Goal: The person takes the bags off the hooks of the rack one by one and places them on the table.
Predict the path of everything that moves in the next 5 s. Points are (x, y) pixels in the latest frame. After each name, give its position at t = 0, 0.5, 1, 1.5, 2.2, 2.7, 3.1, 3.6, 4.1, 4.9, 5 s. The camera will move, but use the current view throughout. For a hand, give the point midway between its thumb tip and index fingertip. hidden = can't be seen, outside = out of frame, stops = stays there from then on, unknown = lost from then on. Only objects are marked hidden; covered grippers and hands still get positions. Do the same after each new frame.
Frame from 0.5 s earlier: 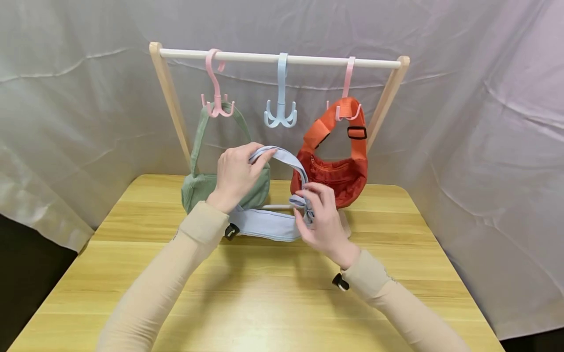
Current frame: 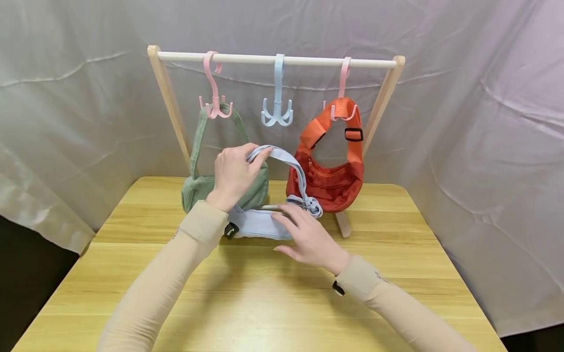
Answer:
light blue shoulder bag: (263, 224) (261, 228) (259, 236) (265, 234) (265, 234) (266, 232) (268, 233) (269, 239) (271, 258) stops
left hand: (268, 151) (266, 155) (264, 166) (267, 197) (257, 230) (247, 233) (246, 230) (247, 216) (254, 217) (256, 224) (256, 225)
right hand: (274, 231) (279, 225) (284, 225) (293, 221) stops

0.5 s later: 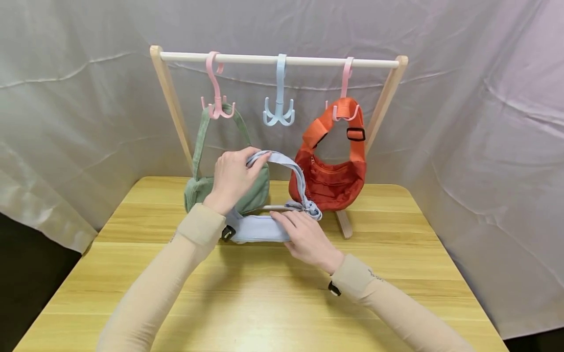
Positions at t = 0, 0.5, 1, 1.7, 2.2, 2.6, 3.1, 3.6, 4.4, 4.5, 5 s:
light blue shoulder bag: (263, 228) (261, 236) (266, 234) (266, 235) (267, 233) (269, 233) (270, 239) (272, 258) (271, 260) (271, 260) (264, 255)
left hand: (268, 155) (266, 166) (269, 197) (259, 230) (249, 233) (248, 230) (248, 216) (255, 217) (258, 224) (258, 225) (253, 221)
right hand: (280, 225) (286, 225) (295, 222) (295, 220) (294, 222) (296, 225) (297, 224) (297, 222) (294, 223) (294, 225) (274, 260)

